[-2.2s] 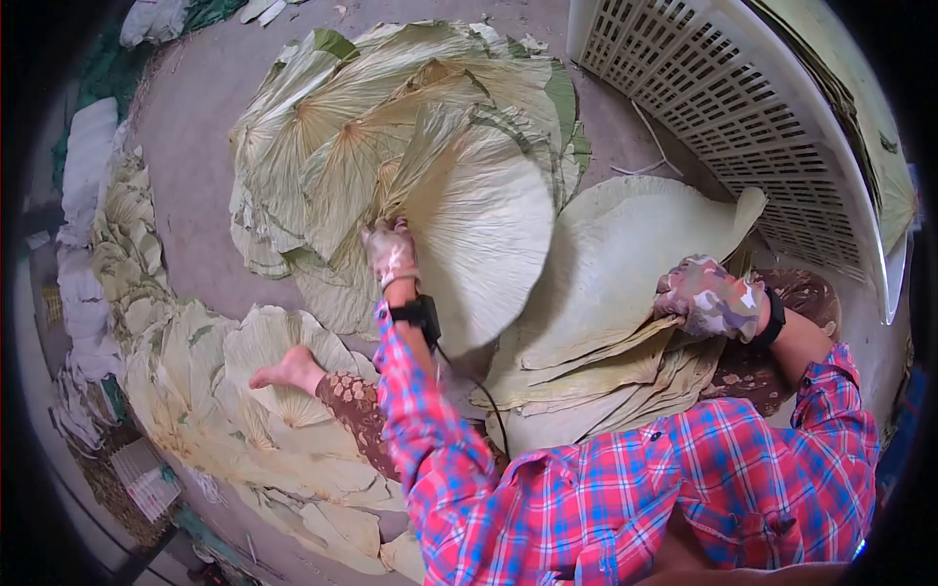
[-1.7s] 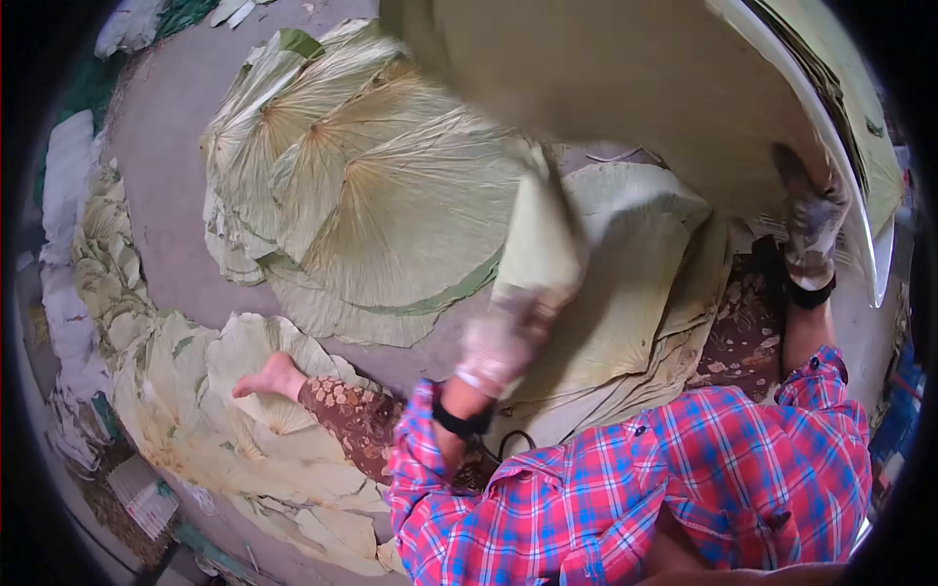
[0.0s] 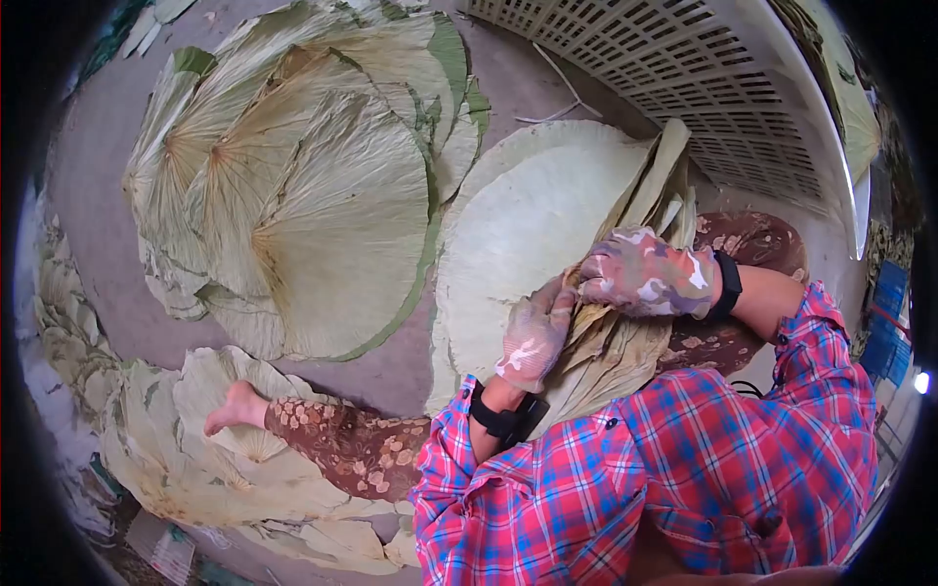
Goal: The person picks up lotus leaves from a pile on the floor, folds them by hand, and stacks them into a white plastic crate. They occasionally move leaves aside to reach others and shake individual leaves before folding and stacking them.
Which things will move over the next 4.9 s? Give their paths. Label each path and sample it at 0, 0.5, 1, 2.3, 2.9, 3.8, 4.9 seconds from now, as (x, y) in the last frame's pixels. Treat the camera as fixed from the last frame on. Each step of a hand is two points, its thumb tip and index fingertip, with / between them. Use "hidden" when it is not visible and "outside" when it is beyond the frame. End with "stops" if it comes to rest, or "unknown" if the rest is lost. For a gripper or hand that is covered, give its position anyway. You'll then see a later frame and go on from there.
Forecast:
bundle of folded lotus leaves: (564, 242) (544, 250) (522, 296) (546, 251) (516, 226) (549, 232) (496, 248)
green-rimmed lotus leaf: (349, 242) (347, 231) (528, 169) (534, 234) hidden hidden hidden
pale lotus leaf: hidden hidden (281, 187) (358, 202) (356, 206) hidden hidden
pale lotus leaf: hidden hidden hidden hidden hidden (339, 262) (477, 244)
left hand: (565, 290)/(564, 278) (296, 234)/(277, 224) (521, 307)/(533, 285) (284, 202)/(257, 190) (310, 293)/(306, 276) (264, 245)/(238, 240) (297, 267)/(291, 255)
right hand: (610, 298)/(584, 287) (606, 292)/(610, 292) (597, 300)/(582, 285) (618, 313)/(606, 289) (755, 164)/(704, 157) (621, 277)/(612, 271) (619, 296)/(610, 275)

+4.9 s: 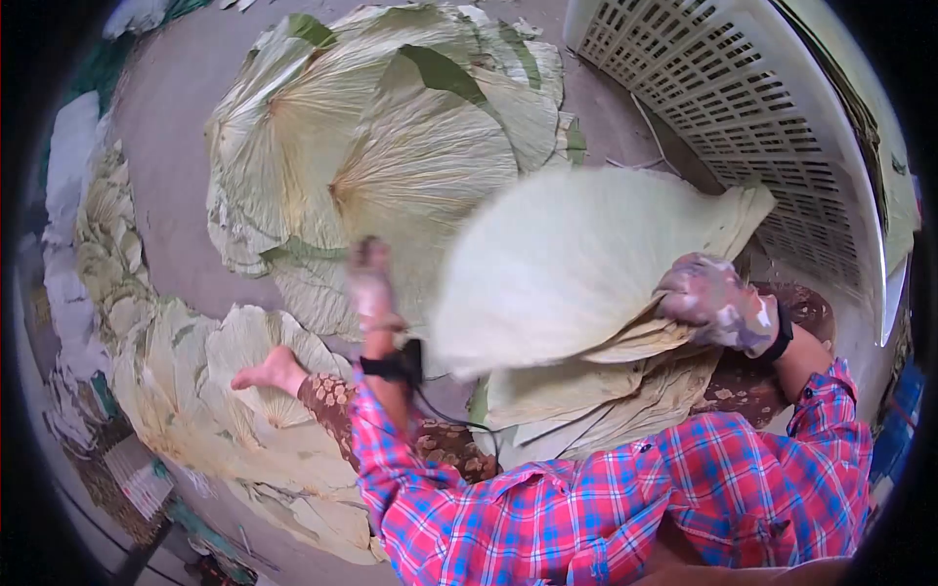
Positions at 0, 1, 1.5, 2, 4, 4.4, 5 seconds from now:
bundle of folded lotus leaves: (586, 271) (618, 269) (607, 293) (620, 95) (683, 250) (616, 256) (582, 81)
lotus leaf with green band: (425, 168) (578, 277) (585, 287) hidden hidden hidden hidden
small pale lotus leaf: hidden (440, 263) (418, 271) (505, 249) hidden hidden hidden
pale lotus leaf: hidden (370, 143) (370, 143) (370, 143) (590, 192) (602, 254) hidden
left hand: (390, 249)/(384, 236) (627, 322)/(625, 311) (360, 287)/(338, 301) (504, 288)/(505, 278) (555, 307)/(562, 286) (609, 319)/(611, 307) (309, 311)/(332, 278)
right hand: (679, 330)/(674, 312) (666, 316)/(638, 285) (673, 333)/(658, 313) (779, 174)/(754, 134) (663, 318)/(658, 312) (650, 317)/(647, 301) (827, 168)/(818, 128)

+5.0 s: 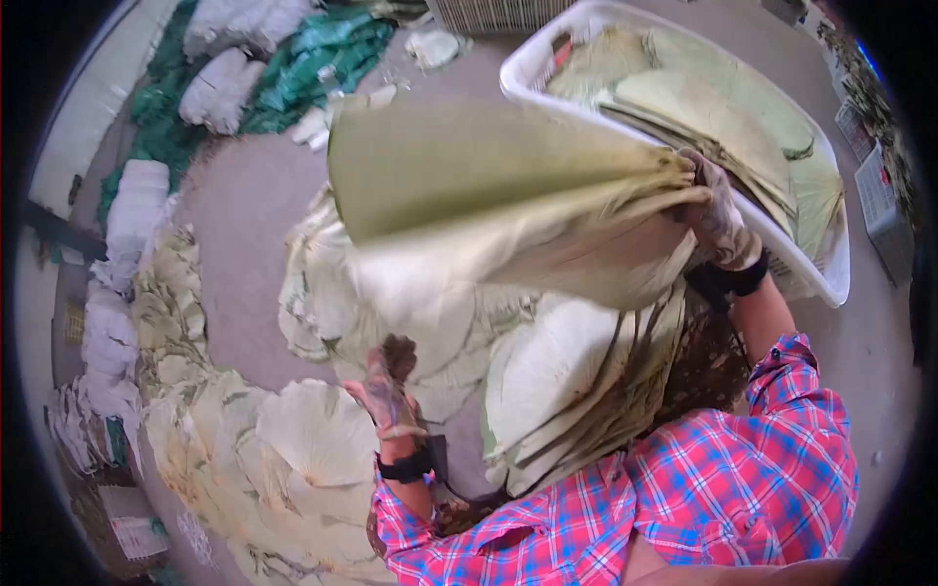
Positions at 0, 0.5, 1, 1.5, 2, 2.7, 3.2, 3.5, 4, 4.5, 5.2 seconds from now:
bundle of folded lotus leaves: (506, 205) (536, 186) (605, 183) (513, 202) (468, 262) (475, 325) (479, 349) (583, 357) (572, 356) (570, 353) (471, 234)
pale lotus leaf: hidden hidden hidden hidden (487, 298) (553, 331) (589, 408) (445, 341) (572, 356) hidden hidden
left hand: (369, 355)/(387, 341) (379, 389)/(355, 294) (618, 464)/(579, 372) (469, 429)/(343, 375) (377, 384)/(415, 345) (538, 348)/(525, 321) (545, 432)/(548, 402) (350, 378)/(348, 359) (574, 407)/(586, 393) (575, 400)/(573, 379) (475, 325)/(446, 316)
right hand: (666, 191)/(662, 170) (617, 223)/(609, 207) (624, 234)/(601, 201) (627, 234)/(626, 235) (624, 238)/(597, 212) (560, 308)/(540, 279) (572, 311)/(555, 298) (615, 395)/(596, 380) (621, 414)/(601, 402) (605, 388)/(585, 371) (476, 350)/(476, 281)

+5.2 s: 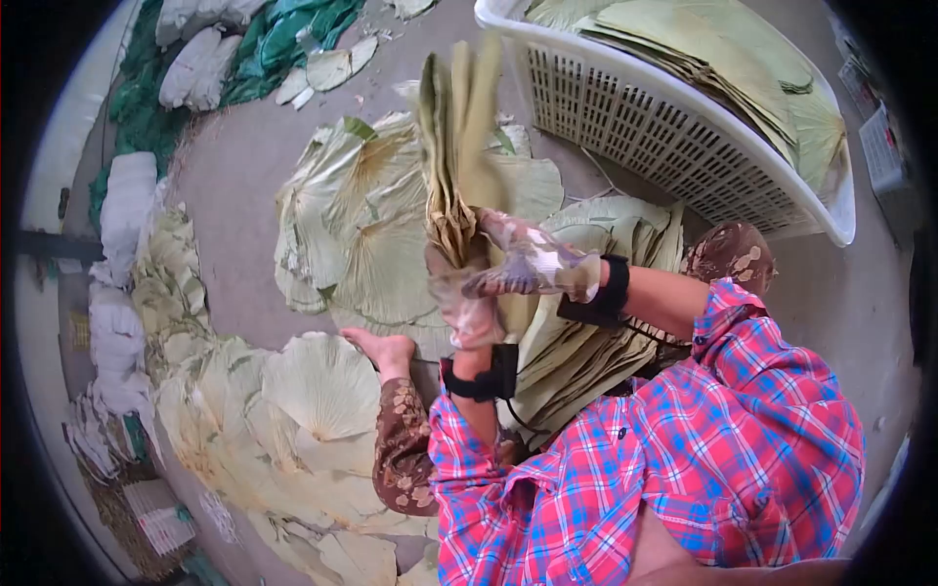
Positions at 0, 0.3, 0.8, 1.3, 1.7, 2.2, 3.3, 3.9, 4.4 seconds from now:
bundle of folded lotus leaves: (462, 161) (403, 216) (462, 260) (400, 251) (469, 90) (524, 108) (592, 140) (581, 150) (569, 147)
left hand: (473, 254)/(442, 248) (495, 254)/(465, 228) (465, 274)/(447, 246) (519, 275)/(508, 240) (507, 381)/(379, 391) (514, 358)/(345, 347) (589, 384)/(569, 325) (581, 382)/(557, 334) (576, 374)/(541, 328)
right hand: (476, 279)/(470, 208) (480, 226)/(463, 185) (501, 265)/(469, 225) (534, 169)/(507, 165) (590, 130)/(575, 131) (588, 155)/(557, 111) (589, 145)/(574, 135) (592, 148)/(574, 142) (588, 150)/(575, 130)

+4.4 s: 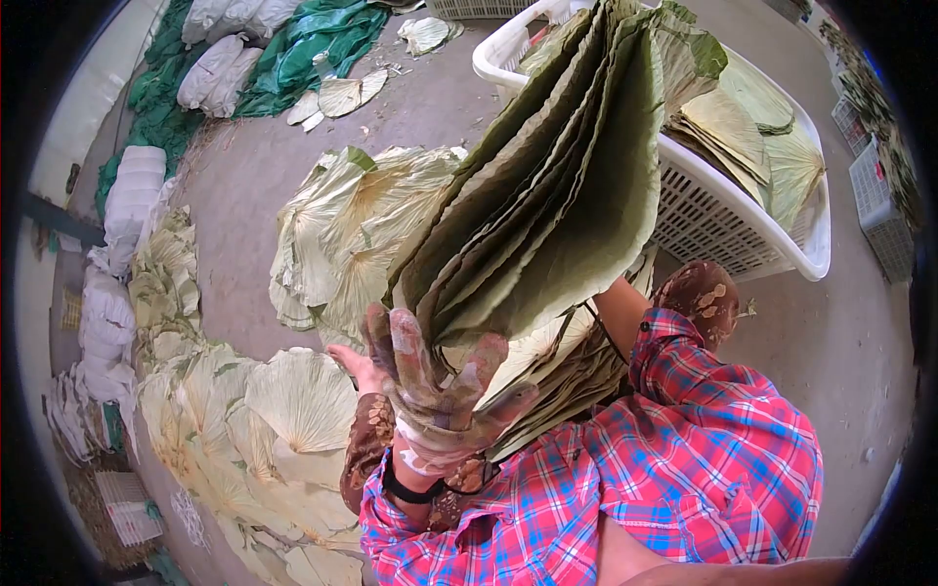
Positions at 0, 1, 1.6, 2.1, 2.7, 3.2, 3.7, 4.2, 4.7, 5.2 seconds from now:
bundle of folded lotus leaves: (550, 190) (718, 46) (731, 174) (737, 142) (749, 125) stops
thick stack of lotus leaves: (564, 374) (564, 374) (564, 374) (564, 374) (512, 360) (510, 376) (503, 385) (493, 372) (494, 364) (456, 377)
left hand: (528, 387)/(489, 335) (467, 326)/(424, 272) (501, 293)/(483, 244) (436, 395)/(407, 350) (497, 472)/(464, 410) (514, 457)/(472, 405) (463, 421)/(433, 398) (423, 396)/(394, 379) (429, 393)/(449, 381) (418, 391)/(447, 376)
right hand: (568, 194)/(557, 175) (806, 81)/(805, 66) (780, 177)/(784, 185) (807, 165)/(822, 179) (779, 214)/(804, 191) (779, 218)/(797, 197) (775, 211)/(791, 192) (768, 211)/(785, 191) (740, 205)/(734, 176) (540, 385)/(529, 386)

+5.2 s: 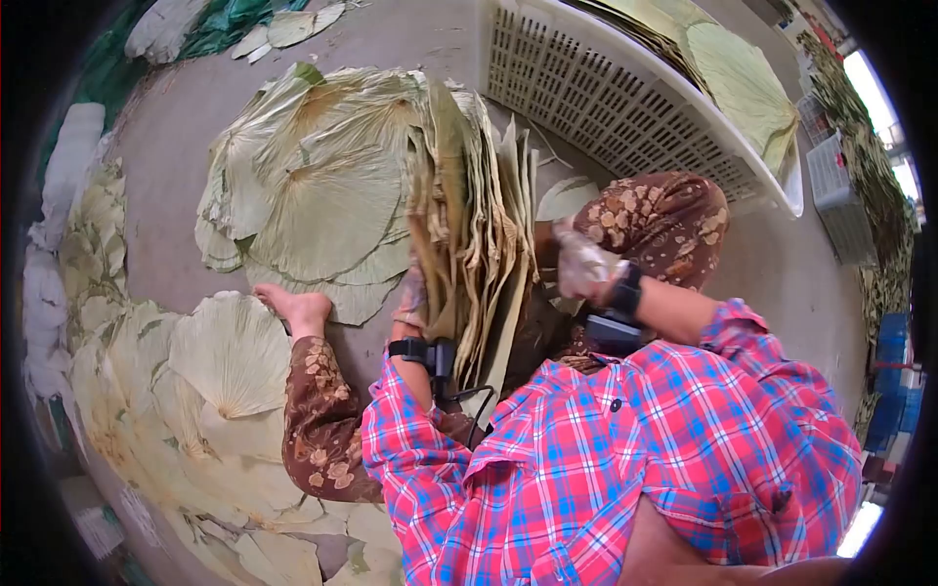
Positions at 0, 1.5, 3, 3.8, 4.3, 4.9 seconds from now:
thick stack of lotus leaves: (469, 242) (464, 211) (464, 200) stops
pale lotus leaf: hidden (487, 248) (480, 241) (506, 243) (561, 321) (580, 318)
pale lotus leaf: hidden hidden hidden hidden (500, 276) (567, 306)
left hand: (434, 246)/(461, 239) (430, 247)/(418, 236) (423, 288)/(410, 277) (462, 262)/(461, 256) (448, 252)/(427, 252) (522, 295)/(523, 292)
right hand: (567, 241)/(554, 243) (604, 242)/(580, 265) (597, 177)/(573, 196) (589, 229)/(578, 194) (596, 310)/(583, 305) (583, 312)/(560, 293)

